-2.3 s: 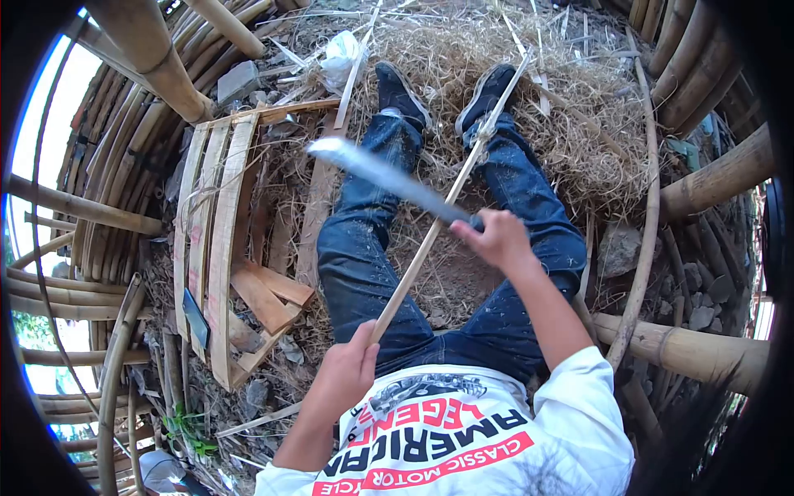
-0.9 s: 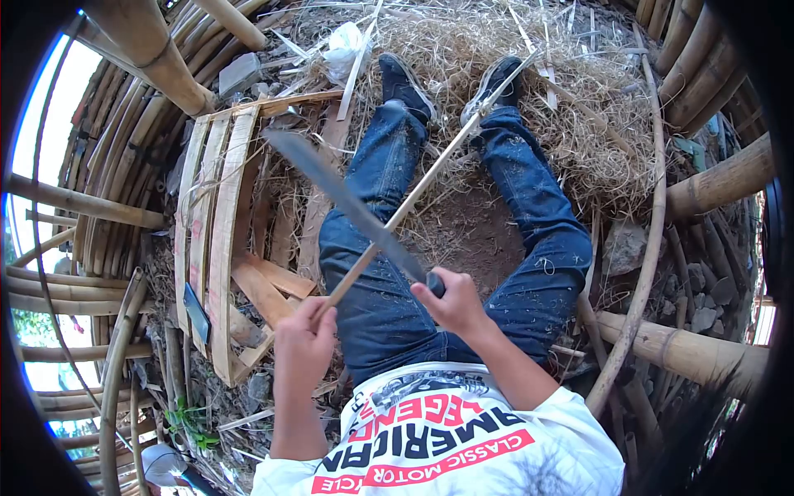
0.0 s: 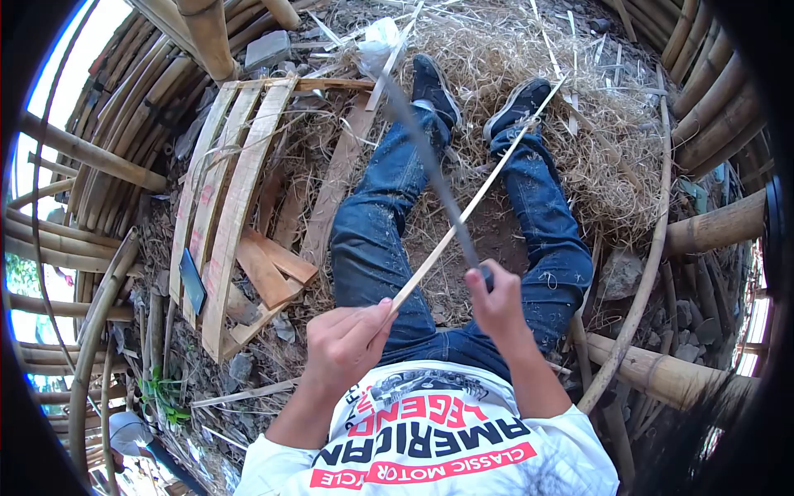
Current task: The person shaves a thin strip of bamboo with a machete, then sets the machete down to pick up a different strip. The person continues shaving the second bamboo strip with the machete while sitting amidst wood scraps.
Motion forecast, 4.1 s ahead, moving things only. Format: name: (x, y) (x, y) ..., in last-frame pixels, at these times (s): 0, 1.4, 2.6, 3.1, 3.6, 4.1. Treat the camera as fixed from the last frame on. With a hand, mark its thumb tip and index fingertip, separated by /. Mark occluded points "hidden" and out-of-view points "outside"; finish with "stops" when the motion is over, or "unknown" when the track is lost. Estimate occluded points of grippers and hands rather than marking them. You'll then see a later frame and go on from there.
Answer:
machete with black handle: (437, 180) (434, 181) (486, 142) (528, 131) (506, 116) (477, 119)
thin bamboo strip: (474, 203) (493, 207) (485, 191) (493, 193) (497, 192) (494, 185)
left hand: (390, 311)/(391, 300) (414, 315)/(420, 304) (405, 304)/(405, 292) (402, 315)/(399, 298) (400, 317)/(399, 302) (398, 314)/(393, 301)
right hand: (460, 270)/(475, 284) (486, 256)/(502, 277) (496, 212)/(504, 233) (520, 190)/(534, 213) (527, 192)/(529, 197) (512, 194)/(515, 194)

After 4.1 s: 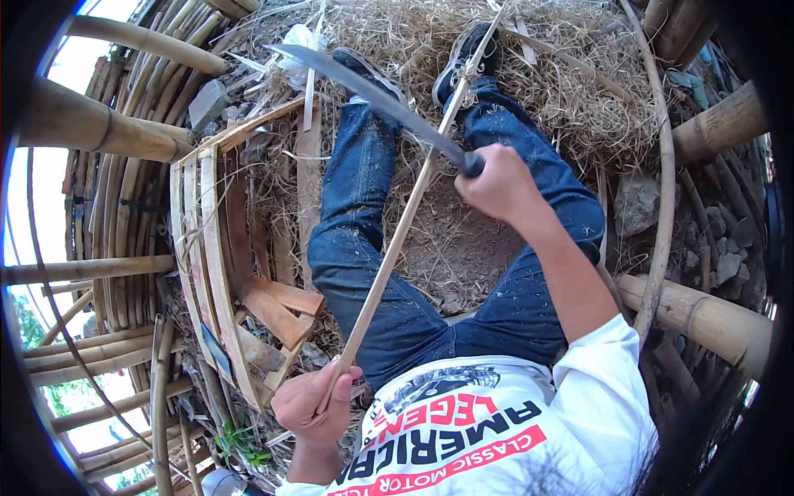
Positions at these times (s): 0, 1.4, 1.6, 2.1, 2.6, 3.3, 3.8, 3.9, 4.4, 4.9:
machete with black handle: (391, 107) (380, 204) (334, 262) (378, 198) (457, 119) (318, 259) (320, 273) (331, 261) (319, 276) (332, 238)
thin bamboo strip: (419, 188) (432, 200) (427, 207) (434, 203) (439, 205) (404, 216) (383, 260) (390, 258) (386, 268) (373, 271)
left hand: (347, 368)/(340, 357) (363, 337)/(371, 365) (358, 340)/(368, 369) (367, 348)/(376, 373) (363, 360)/(377, 383) (348, 350)/(341, 343) (349, 365)/(336, 351) (357, 369)/(345, 351) (358, 374)/(351, 357) (349, 375)/(338, 355)
right hand: (463, 176)/(470, 171) (454, 276)/(465, 271) (425, 320)/(438, 311) (444, 282)/(454, 275) (493, 191)/(500, 194) (405, 325)/(422, 311) (395, 352)/(423, 333) (404, 346)/(434, 327) (395, 354)/(434, 349) (411, 318)/(453, 318)

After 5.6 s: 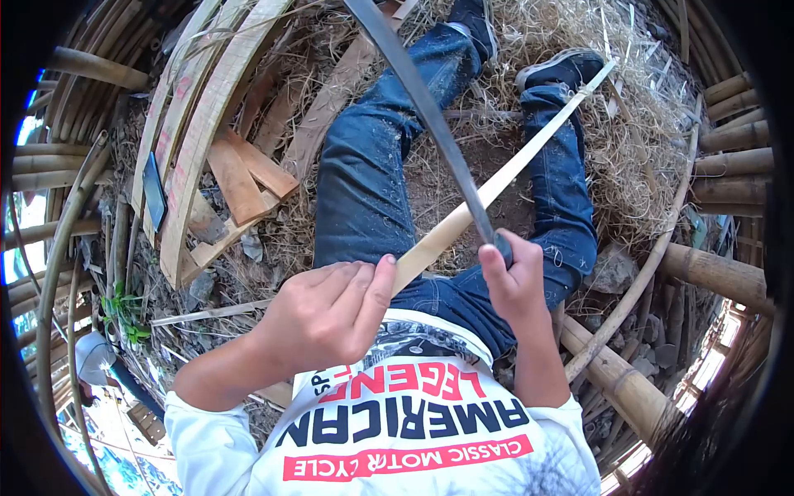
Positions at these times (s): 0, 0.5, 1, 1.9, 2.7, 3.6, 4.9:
machete with black handle: (432, 119) (511, 103) (538, 94) (512, 82) (582, 95) (572, 157) (448, 156)
thin bamboo strip: (502, 180) (510, 167) (518, 167) (536, 140) (545, 129) (525, 99) (537, 171)
left hand: (368, 283)/(385, 251) (364, 273)/(383, 243) (375, 279)/(392, 254) (374, 250)/(396, 220) (349, 246)/(362, 223) (316, 173)/(343, 207) (403, 270)/(391, 312)
right hand: (475, 242)/(492, 263) (522, 183)/(522, 220) (540, 169)/(534, 211) (537, 167)/(544, 202) (579, 147)/(574, 182) (558, 242)/(564, 244) (487, 258)/(512, 265)

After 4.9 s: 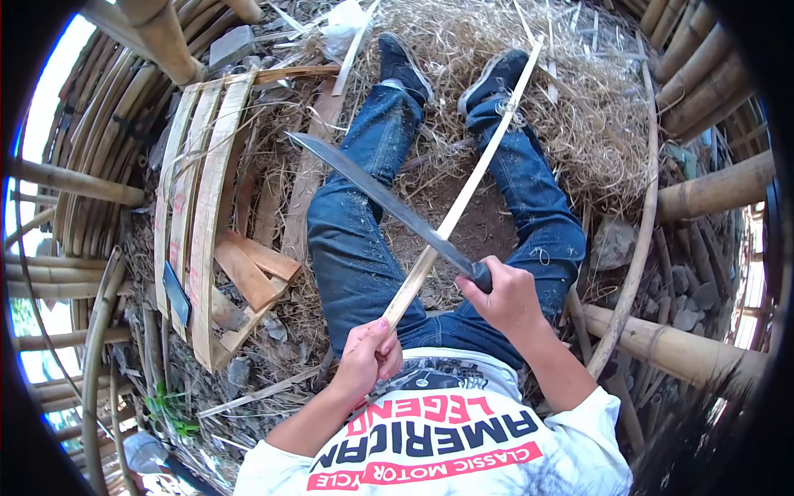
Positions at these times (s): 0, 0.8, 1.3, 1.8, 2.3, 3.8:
machete with black handle: (395, 207) (426, 172) (416, 174) (423, 169) (447, 129) (485, 112)
thin bamboo strip: (469, 191) (477, 194) (468, 198) (459, 210) (456, 209) (463, 223)
left hand: (381, 311)/(382, 347) (395, 316)/(394, 354) (376, 326)/(375, 363) (368, 327)/(366, 362) (363, 332)/(360, 369) (356, 362)/(357, 398)
right hand: (456, 280)/(483, 279) (479, 243)/(500, 244) (475, 232)/(501, 234) (483, 212)/(506, 212) (491, 189)/(509, 194) (518, 167)/(540, 176)

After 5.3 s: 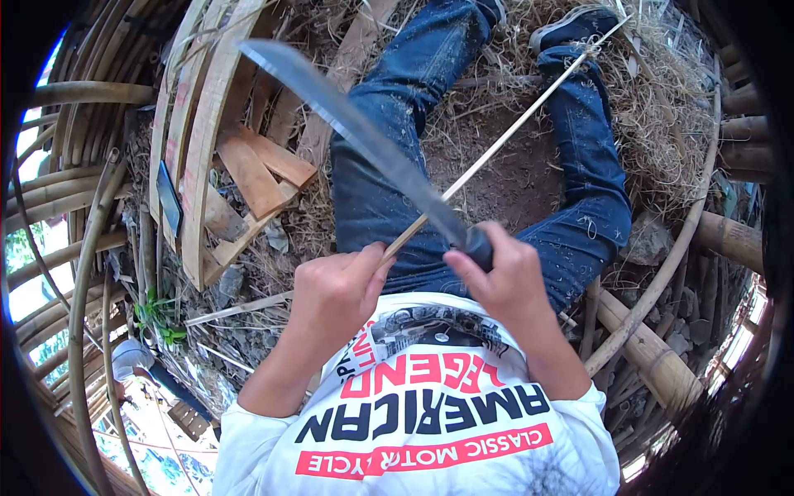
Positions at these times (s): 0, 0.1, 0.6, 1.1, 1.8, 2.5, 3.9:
machete with black handle: (375, 149) (439, 113) (423, 143) (455, 176) (410, 224) (410, 226) (461, 199)
thin bamboo strip: (496, 146) (494, 151) (501, 156) (505, 181) (503, 211) (496, 215) (499, 219)
left hand: (387, 259)/(382, 250) (387, 267)/(383, 258) (402, 251)/(411, 275) (424, 287)/(404, 271) (440, 294)/(427, 293) (435, 292)/(425, 290) (432, 306)/(422, 305)
right hand: (442, 255)/(472, 241) (482, 221)/(506, 221) (458, 255)/(477, 246) (478, 279)/(489, 273) (471, 307)/(497, 285) (470, 305)/(500, 276) (496, 273)/(519, 261)

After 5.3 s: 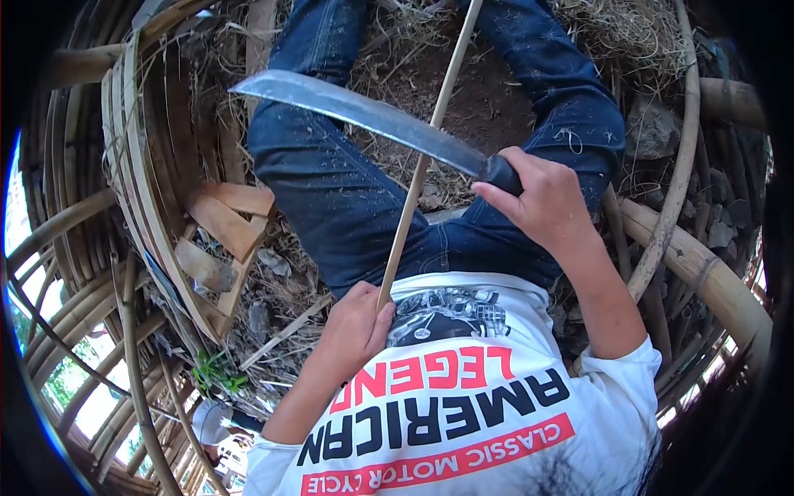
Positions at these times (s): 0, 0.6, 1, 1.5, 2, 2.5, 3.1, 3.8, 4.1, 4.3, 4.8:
machete with black handle: (385, 120) (382, 107) (411, 67) (382, 101) (407, 49) outside (391, 49) (295, 198) (311, 153) (321, 142) (325, 125)
thin bamboo strip: (437, 119) (443, 110) (443, 112) (442, 102) (455, 73) (460, 65) (424, 70) (397, 98) (413, 87) (412, 89) (424, 73)
left hand: (391, 302)/(387, 305) (393, 306)/(389, 307) (392, 307)/(388, 307) (389, 303)/(385, 304) (390, 304)/(387, 304) (388, 310)/(385, 307) (324, 282)/(313, 298) (325, 295)/(343, 313) (338, 294)/(356, 314) (336, 298)/(354, 318) (328, 293)/(348, 315)
right hand: (475, 184)/(509, 171) (465, 174)/(504, 168) (489, 141)/(527, 143) (471, 153)/(513, 145) (479, 120)/(516, 132) (526, 39)/(552, 62) (463, 140)/(490, 136) (408, 276)/(438, 247) (422, 253)/(461, 240) (431, 226)/(470, 215) (433, 199)/(473, 192)

